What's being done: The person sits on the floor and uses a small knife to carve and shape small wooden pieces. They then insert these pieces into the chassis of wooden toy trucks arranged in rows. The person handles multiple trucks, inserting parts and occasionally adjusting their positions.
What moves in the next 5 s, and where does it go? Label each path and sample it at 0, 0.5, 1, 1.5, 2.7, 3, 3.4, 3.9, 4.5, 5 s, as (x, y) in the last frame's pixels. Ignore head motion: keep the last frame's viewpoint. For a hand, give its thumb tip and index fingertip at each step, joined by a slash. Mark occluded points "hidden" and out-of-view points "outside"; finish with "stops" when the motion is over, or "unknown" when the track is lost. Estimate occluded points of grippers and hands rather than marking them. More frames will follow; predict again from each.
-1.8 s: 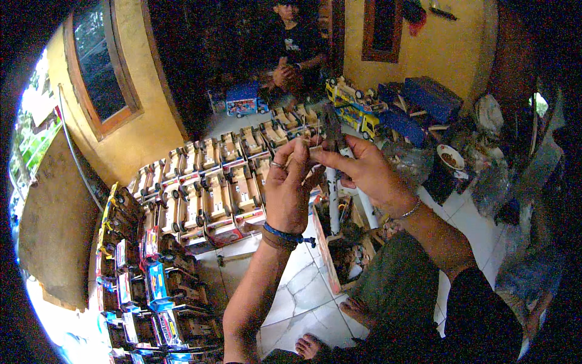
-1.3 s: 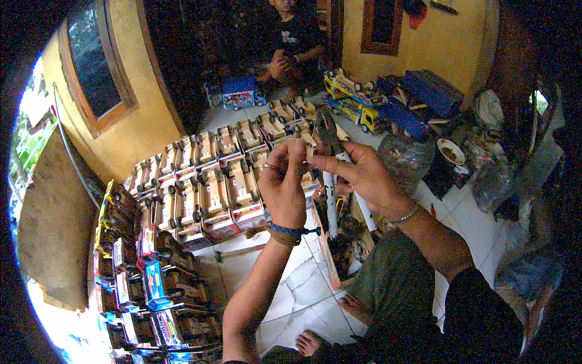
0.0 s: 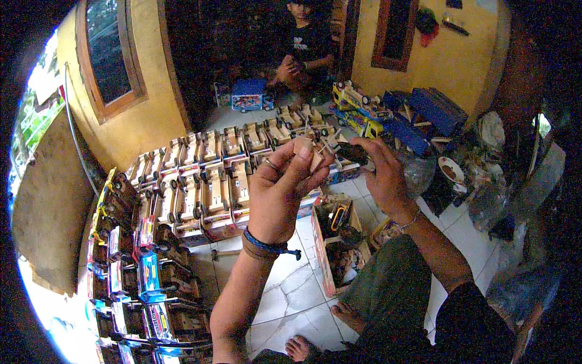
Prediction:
pliers with white handles: (357, 155) (362, 161) (363, 161) (363, 160) (355, 162) (353, 165) (345, 197) (344, 178) (343, 171) (341, 170)
small wooden piece with wire: (316, 157) (332, 163) (328, 159) (329, 158) (325, 163) (322, 165) (315, 192) (305, 177) (302, 174) (299, 170)
left hand: (303, 152)/(308, 143) (320, 158)/(325, 145) (322, 158)/(325, 146) (324, 157)/(328, 146) (315, 156)/(329, 169) (316, 160)/(326, 177) (311, 185)/(305, 204) (314, 178)/(313, 180) (311, 177)/(301, 180) (313, 169)/(309, 179)
right hand: (366, 168)/(356, 141) (371, 173)/(363, 146) (371, 172)/(363, 147) (370, 171)/(364, 145) (368, 176)/(359, 150) (361, 178)/(356, 155) (343, 210)/(340, 196) (350, 188)/(343, 169) (349, 182)/(347, 164) (345, 182)/(343, 164)

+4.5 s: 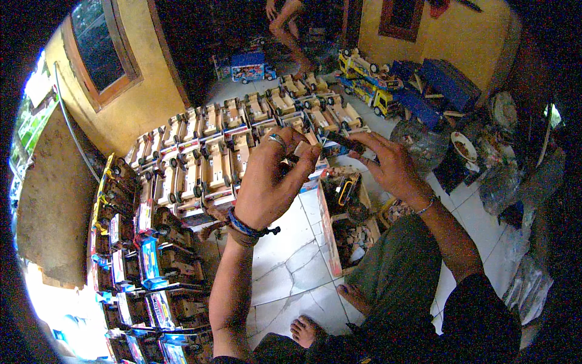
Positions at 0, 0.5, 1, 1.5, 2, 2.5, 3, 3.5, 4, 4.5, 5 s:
pliers with white handles: (351, 145) (348, 143) (333, 135) (339, 139) (344, 157) (346, 160) (356, 158) (369, 145) (342, 139) (349, 136) (348, 134)
small wooden piece with wire: (303, 149) (299, 145) (307, 147) hidden hidden hidden hidden hidden (303, 138) (316, 136) (318, 134)
left hand: (313, 153)/(302, 156) (316, 143)/(312, 153) (314, 142)/(319, 153) (309, 141)/(303, 135) (297, 145)/(298, 132) (302, 146)/(303, 136) (314, 153)/(309, 152) (343, 182)/(342, 178) (309, 147)/(300, 131) (323, 145)/(316, 124) (323, 142)/(318, 126)
right hand: (357, 156)/(355, 137) (353, 157)/(350, 136) (359, 145)/(336, 120) (351, 156)/(348, 137) (341, 171)/(343, 175) (342, 170)/(339, 175) (352, 168)/(356, 172) (360, 152)/(363, 151) (354, 153)/(346, 132) (358, 151)/(348, 121) (358, 150)/(347, 124)

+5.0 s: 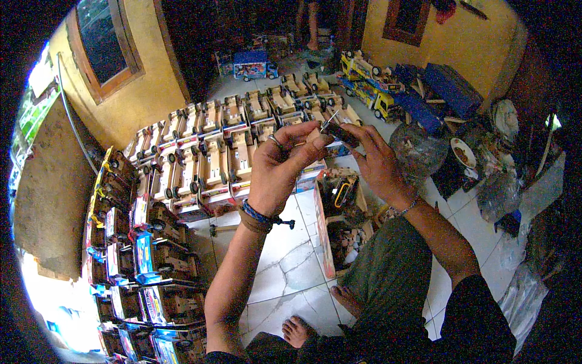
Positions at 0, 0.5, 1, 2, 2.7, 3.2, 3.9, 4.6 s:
pliers with white handles: (346, 136) (345, 137) (344, 136) (344, 144) (340, 140) (340, 139) (331, 148) (332, 138)
small wooden piece with wire: (315, 136) (314, 136) (315, 134) (305, 151) (301, 148) (300, 143) (294, 152) (308, 147)
left hand: (319, 143)/(316, 127) (318, 142)/(315, 126) (318, 139)/(313, 125) (303, 162)/(306, 144) (304, 160)/(307, 137) (309, 146)/(310, 151) (301, 155)/(301, 167) (308, 148)/(305, 150)
right hand: (355, 153)/(346, 126) (352, 152)/(346, 129) (351, 150)/(348, 130) (344, 160)/(349, 142) (345, 155)/(348, 137) (348, 156)/(349, 139) (343, 162)/(337, 142) (359, 149)/(341, 122)

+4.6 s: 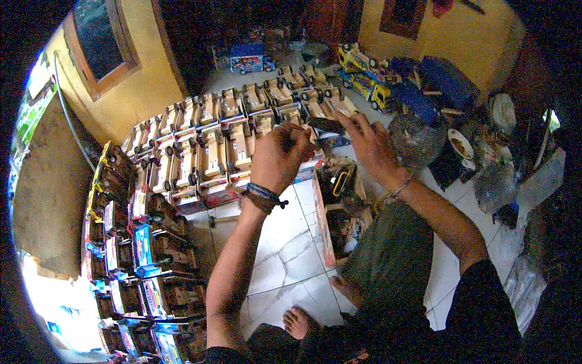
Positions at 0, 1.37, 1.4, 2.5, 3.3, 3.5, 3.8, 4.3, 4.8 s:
pliers with white handles: (330, 126) (336, 150) (337, 150) (408, 209) (414, 192) (400, 160) (375, 118) (361, 97) (341, 118)
small wooden piece with wire: hidden hidden hidden hidden hidden (380, 172) (342, 132) (323, 107) (306, 120)
left hand: (307, 134)/(305, 136) (302, 135)/(301, 129) (304, 135)/(303, 130) (329, 189)/(328, 185) (350, 187)/(347, 181) (380, 170)/(376, 159) (334, 131)/(330, 120) (315, 116)/(314, 110) (294, 110)/(294, 102)
right hand: (357, 136)/(339, 110) (329, 159)/(325, 160) (329, 159)/(324, 160) (395, 219)/(404, 201) (400, 199)/(405, 191) (385, 176)/(392, 164) (352, 135)/(357, 119) (338, 91)/(330, 90) (313, 125)/(312, 123)

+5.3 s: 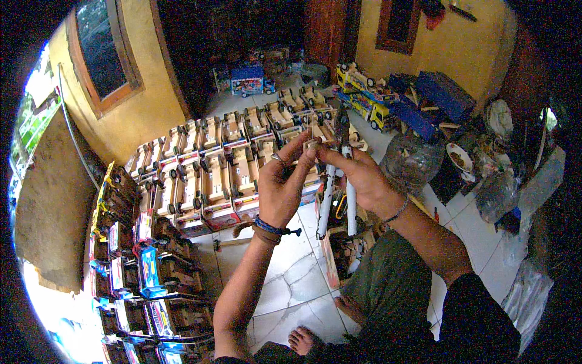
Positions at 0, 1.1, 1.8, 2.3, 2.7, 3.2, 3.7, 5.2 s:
pliers with white handles: (340, 150) (324, 145) (336, 139) (336, 140) (334, 139) (329, 140) (327, 144) (328, 150)
small wooden piece with wire: (312, 146) (279, 143) (304, 148) (303, 148) (301, 146) (294, 143) (294, 145) (293, 163)
left hand: (311, 152)/(306, 134) (266, 140)/(275, 130) (289, 144)/(301, 138) (289, 143)/(301, 138) (283, 143)/(296, 139) (277, 141)/(289, 143) (297, 148)/(296, 140) (296, 175)/(293, 157)
right hand: (322, 150)/(315, 148) (337, 159)/(329, 136) (351, 149)/(340, 123) (351, 152)/(339, 126) (350, 152)/(340, 127) (346, 155)/(339, 130) (340, 159)/(335, 137) (331, 165)/(330, 145)

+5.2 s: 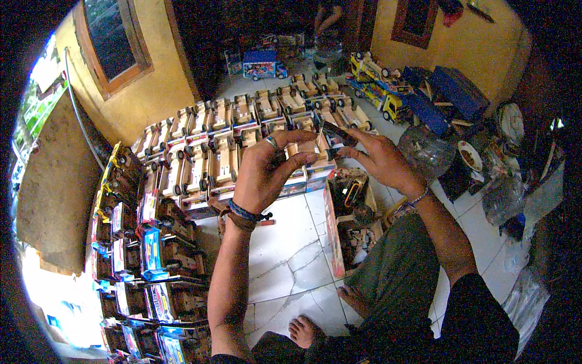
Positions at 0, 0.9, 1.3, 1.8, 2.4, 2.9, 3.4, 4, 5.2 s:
pliers with white handles: (343, 136) (345, 133) (341, 137) (339, 145) (338, 144) (342, 138) (341, 138) (327, 139) (341, 157)
left hand: (310, 158)/(307, 139) (313, 135)/(316, 137) (310, 143)/(311, 150) (307, 155)/(307, 161) (309, 150)/(309, 147) (308, 151)/(308, 144) (311, 147)/(310, 136) (309, 147)/(304, 149) (297, 146)/(303, 125)
right hand: (345, 151)/(345, 131) (347, 146)/(351, 130) (348, 150)/(343, 133) (345, 158)/(339, 135) (348, 158)/(338, 136) (345, 151)/(341, 133) (343, 150)/(340, 133) (351, 145)/(338, 126) (332, 169)/(334, 172)

